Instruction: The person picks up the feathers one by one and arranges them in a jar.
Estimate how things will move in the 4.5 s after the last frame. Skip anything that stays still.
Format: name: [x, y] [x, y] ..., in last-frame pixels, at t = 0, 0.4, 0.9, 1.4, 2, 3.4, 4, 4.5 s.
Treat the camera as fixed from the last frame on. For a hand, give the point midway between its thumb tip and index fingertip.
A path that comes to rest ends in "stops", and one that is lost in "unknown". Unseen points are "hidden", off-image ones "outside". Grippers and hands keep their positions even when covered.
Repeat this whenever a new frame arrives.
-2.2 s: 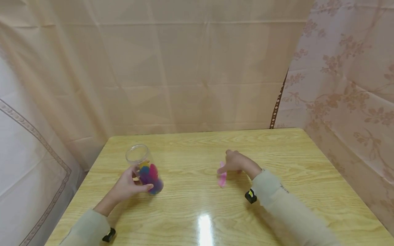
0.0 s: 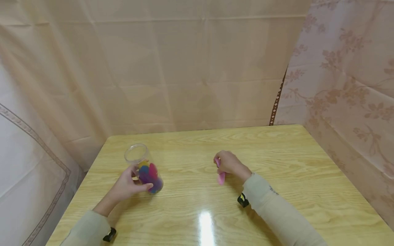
pink feather: [220, 172] [216, 171] [208, 169] [197, 165] [183, 158] [165, 156] [160, 150] [147, 136]
right hand: [217, 169] [211, 164] [201, 162] [190, 157] [175, 152] [161, 145] [155, 138] [144, 124]

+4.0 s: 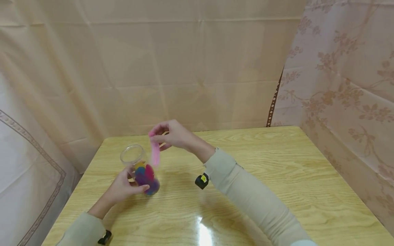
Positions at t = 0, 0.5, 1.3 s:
pink feather: [155, 150] [142, 136] [134, 146]
right hand: [151, 138] [139, 124] [128, 137]

